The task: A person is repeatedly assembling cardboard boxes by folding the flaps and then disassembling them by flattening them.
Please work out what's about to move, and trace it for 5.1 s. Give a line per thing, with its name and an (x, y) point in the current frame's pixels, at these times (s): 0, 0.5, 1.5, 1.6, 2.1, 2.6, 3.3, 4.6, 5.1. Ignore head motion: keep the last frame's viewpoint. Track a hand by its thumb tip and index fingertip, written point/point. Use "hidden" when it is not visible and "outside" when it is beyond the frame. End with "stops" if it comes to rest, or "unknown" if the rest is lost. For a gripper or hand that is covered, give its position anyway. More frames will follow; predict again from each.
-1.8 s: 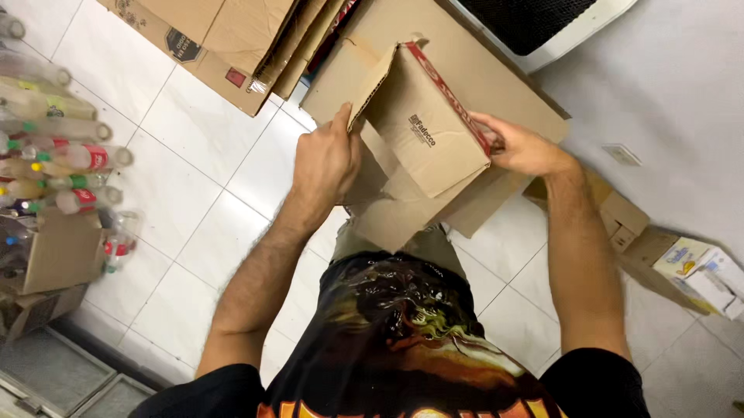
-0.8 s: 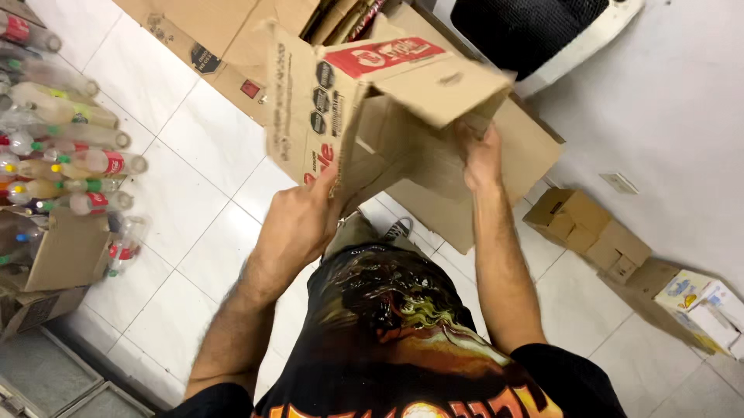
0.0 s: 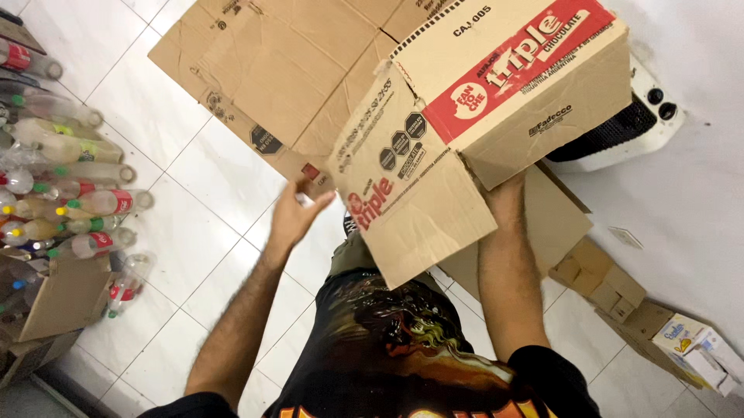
brown box with red Triple label: (465, 128) (340, 56) (287, 49) stops
white and yellow Escolar box: (700, 354) (700, 354) (700, 354) (700, 354) (700, 354) (700, 354) (700, 354) (690, 371) outside
left hand: (338, 198)/(311, 179) (285, 114)/(288, 107) (364, 268)/(359, 256) (368, 276)/(362, 264) (467, 318)/(457, 305) (556, 333)/(543, 320) (641, 384)/(626, 372) (711, 352)/(700, 342) outside
right hand: (514, 118)/(504, 99) (452, 12)/(441, 8) (504, 261)/(512, 255) (518, 289)/(525, 283) (587, 371)/(589, 364) (682, 389)/(681, 386) (694, 366)/(700, 354) outside outside

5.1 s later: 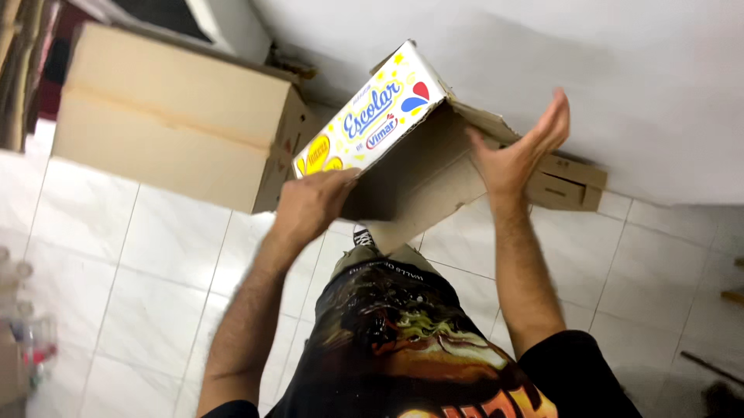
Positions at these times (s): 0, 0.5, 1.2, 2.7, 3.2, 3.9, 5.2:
white and yellow Escolar box: (395, 149) (342, 149) (204, 213) outside outside outside outside
left hand: (350, 183)/(356, 176) (301, 159)/(332, 157) (196, 305)/(201, 274) outside outside (45, 169)/(47, 157) (320, 226)/(317, 226)
right hand: (463, 118)/(558, 97) (357, 217)/(363, 220) (257, 187)/(229, 140) outside outside (50, 98)/(66, 82) (395, 185)/(405, 180)

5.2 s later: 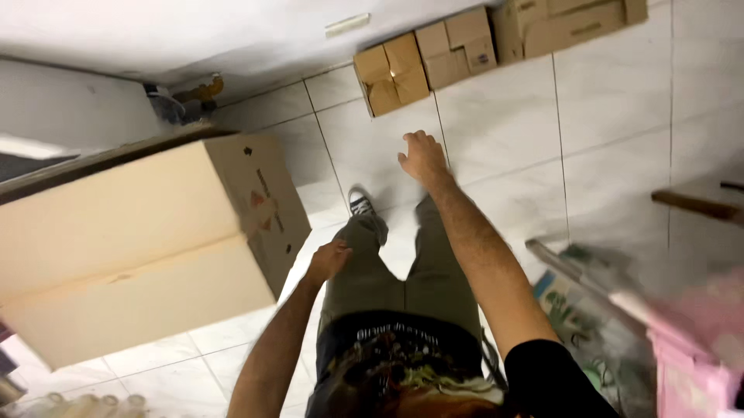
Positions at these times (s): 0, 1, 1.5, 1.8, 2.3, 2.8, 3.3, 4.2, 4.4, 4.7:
tan ZURU box with shipping label: (392, 74) (403, 79) (392, 91) (371, 133) (337, 206) (300, 346) outside (80, 381) (107, 369) (83, 384)
left hand: (350, 248)/(345, 245) (393, 126)/(380, 126) (385, 137)/(385, 127) (381, 153)/(385, 149) (335, 210)/(308, 195) (228, 332)/(265, 275) outside outside outside outside
right hand: (400, 154)/(406, 138) (418, 97)/(431, 70) (426, 108)/(430, 108) (421, 150)/(426, 150) (417, 229)/(425, 233) outside (242, 376)/(172, 351) (180, 342)/(168, 297) (199, 285)/(190, 264) (175, 294)/(155, 273)

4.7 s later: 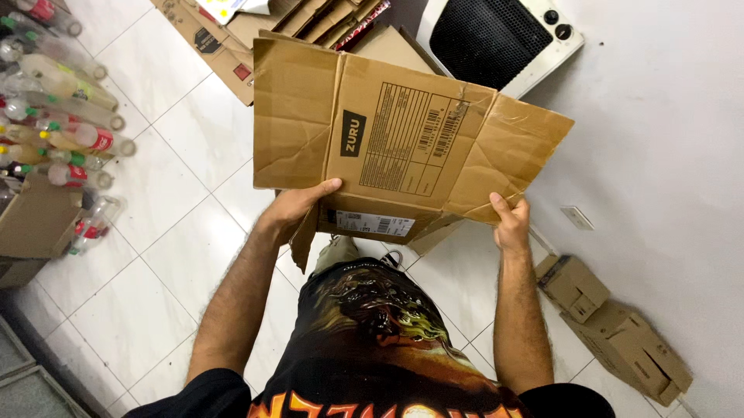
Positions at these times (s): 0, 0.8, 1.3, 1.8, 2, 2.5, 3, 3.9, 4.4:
tan ZURU box with shipping label: (395, 151) outside outside outside outside outside hidden hidden hidden
left hand: (355, 188)/(336, 176) outside outside (275, 10)/outside (324, 42)/(329, 27) (417, 210)/(426, 202) (459, 300)/(463, 296) (588, 375)/(579, 364) (614, 364)/(621, 347)
right hand: (491, 191)/(497, 175) (349, 126)/(371, 102) (313, 38)/(325, 47) (312, 31)/(326, 39) (333, 50)/(348, 55) (439, 214)/(447, 211) (506, 341)/(511, 336) (624, 413)/(614, 405) (639, 410)/(632, 404)

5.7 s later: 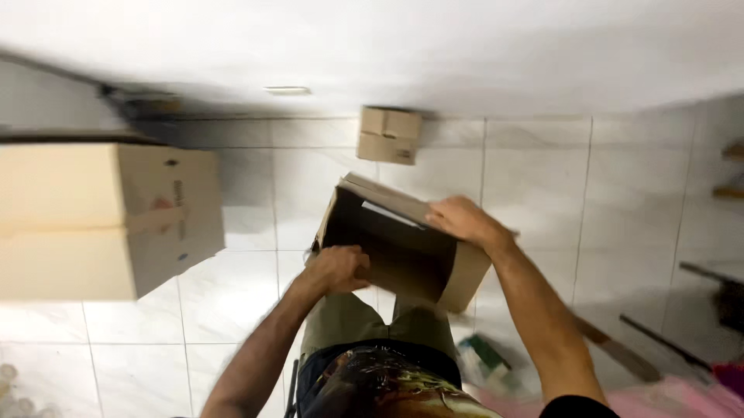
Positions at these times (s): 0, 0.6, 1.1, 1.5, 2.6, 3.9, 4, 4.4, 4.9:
brown Galletitas Crackers box: (401, 244) (231, 257) (138, 253) (153, 305) outside outside outside outside outside
left hand: (367, 284)/(367, 268) (84, 294)/(136, 256) outside/(74, 390) outside outside outside outside outside outside
right hand: (429, 214)/(444, 219) (274, 356)/(269, 338) (274, 242)/(256, 177) (284, 195)/(271, 183) outside outside outside outside outside

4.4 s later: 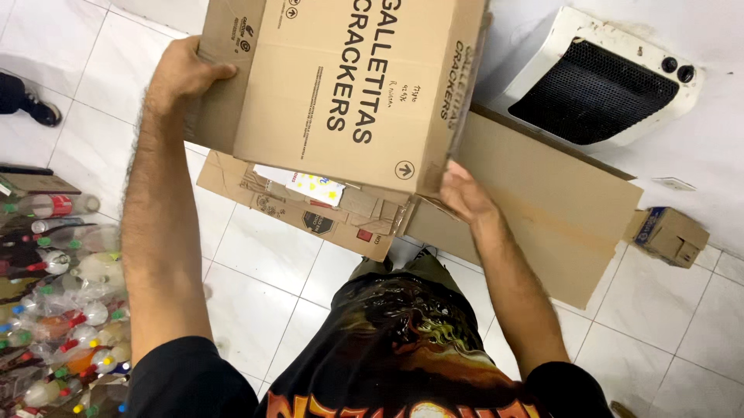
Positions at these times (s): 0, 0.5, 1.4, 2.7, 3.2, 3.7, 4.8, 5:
brown Galletitas Crackers box: (343, 87) (358, 87) (360, 101) (348, 98) (348, 98) (348, 98) hidden hidden
left hand: (233, 70)/(225, 55) (222, 95)/(246, 73) (287, 119)/(270, 129) (408, 189)/(408, 166) (447, 269)/(450, 259) (476, 313)/(482, 299) (642, 309)/(628, 300) (662, 310)/(643, 301)
right hand: (441, 177)/(426, 156) (459, 150)/(455, 144) (449, 156)/(454, 149) (444, 203)/(461, 187) (477, 261)/(485, 249) (524, 342)/(524, 331) (690, 357)/(678, 349) (715, 353)/(699, 345)

